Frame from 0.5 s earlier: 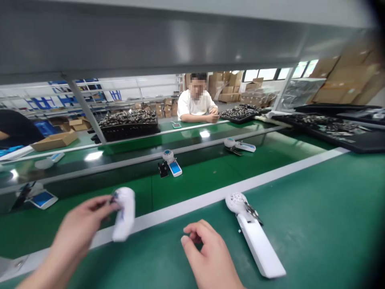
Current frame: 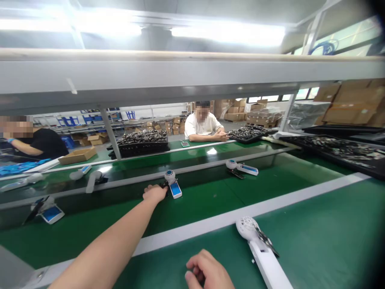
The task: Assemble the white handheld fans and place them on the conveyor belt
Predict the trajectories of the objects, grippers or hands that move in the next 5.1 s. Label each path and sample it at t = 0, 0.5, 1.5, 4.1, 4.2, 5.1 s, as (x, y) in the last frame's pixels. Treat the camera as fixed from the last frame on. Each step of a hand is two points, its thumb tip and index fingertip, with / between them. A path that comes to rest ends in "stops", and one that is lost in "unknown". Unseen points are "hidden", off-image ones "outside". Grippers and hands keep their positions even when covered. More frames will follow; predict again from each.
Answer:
white handheld fan: (173, 184) (173, 184) outside (79, 230) stops
white handheld fan: (242, 168) (242, 168) (242, 168) (186, 185) (186, 189) outside
left hand: (164, 183)/(160, 182) (173, 180)/(171, 179) (172, 286)/(177, 283) (187, 174)/(183, 174) unknown

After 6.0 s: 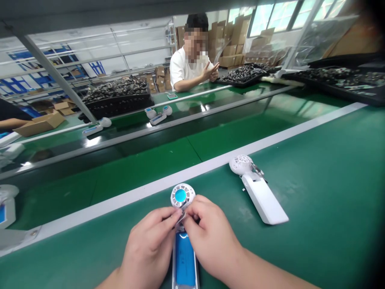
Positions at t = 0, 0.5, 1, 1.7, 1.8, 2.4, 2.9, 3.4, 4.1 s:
white handheld fan: (183, 237) (111, 219) (2, 191) (2, 191) (2, 191) (2, 191) (2, 191) (2, 191) hidden
white handheld fan: (257, 189) (257, 189) (255, 188) (210, 217) (208, 215) (204, 221) (201, 224) (197, 228) (197, 227)
right hand: (189, 215)/(189, 228) (221, 187)/(216, 180) (258, 179)/(255, 164) (215, 209)/(208, 202) (219, 198)/(213, 200) (209, 200)/(205, 205) (202, 199)/(198, 204) (198, 208)/(196, 214) (198, 209)/(197, 219)

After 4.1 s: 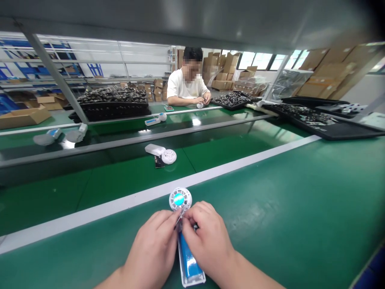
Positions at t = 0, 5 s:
left hand: (176, 227)/(189, 211) (127, 247)/(136, 210)

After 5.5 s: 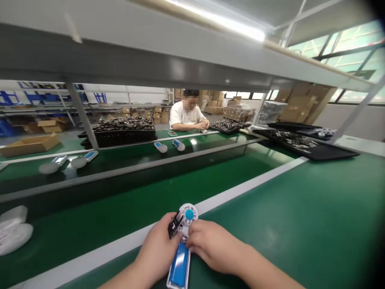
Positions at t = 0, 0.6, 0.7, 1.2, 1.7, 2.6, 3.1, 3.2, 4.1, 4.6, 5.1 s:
white handheld fan: (183, 245) (190, 233) (190, 234) (192, 237) (193, 239) (196, 245) (194, 243) (194, 244) (197, 240) (199, 238) (184, 223)
left hand: (177, 231)/(181, 217) (190, 231)/(188, 222) (191, 231)/(188, 222) (190, 231)/(187, 221) (186, 231)/(185, 222) (189, 230)/(186, 226) (193, 230)/(184, 221) (194, 230)/(184, 220) (189, 239)/(197, 227) (186, 242)/(199, 226) (172, 208)/(171, 202)
right hand: (190, 248)/(185, 252) (193, 235)/(191, 241) (192, 235)/(190, 242) (194, 237)/(192, 241) (193, 238)/(192, 240) (192, 236)/(190, 241) (192, 239)/(193, 243) (193, 239)/(193, 242) (197, 238)/(200, 241) (197, 237)/(202, 242) (196, 227)/(196, 227)

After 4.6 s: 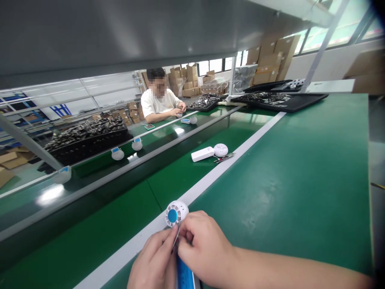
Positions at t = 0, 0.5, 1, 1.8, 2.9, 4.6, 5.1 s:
white handheld fan: (182, 245) (165, 230) (117, 193) (117, 193) (117, 193) hidden hidden
white handheld fan: (210, 153) (210, 153) (206, 158) (170, 242) (168, 247) (119, 182) (119, 182)
white handheld fan: hidden hidden hidden (212, 134) (212, 134) (212, 134) (198, 145)
left hand: (173, 251)/(183, 227) (150, 216)/(151, 207) (197, 162)/(194, 157) (169, 223)/(177, 234) (172, 227)/(177, 216) (178, 146)/(169, 142) (198, 146)/(195, 146)
right hand: (185, 239)/(190, 244) (182, 228)/(181, 228) (194, 204)/(190, 196) (179, 242)/(177, 235) (181, 225)/(179, 233) (186, 215)/(173, 213) (190, 215)/(182, 207)

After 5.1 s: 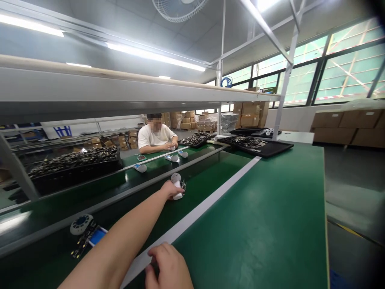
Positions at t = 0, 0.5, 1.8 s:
white handheld fan: (177, 186) outside outside
left hand: (181, 185)/(178, 185) outside/(141, 276) outside
right hand: (154, 270)/(147, 259) (153, 259)/(151, 270) outside

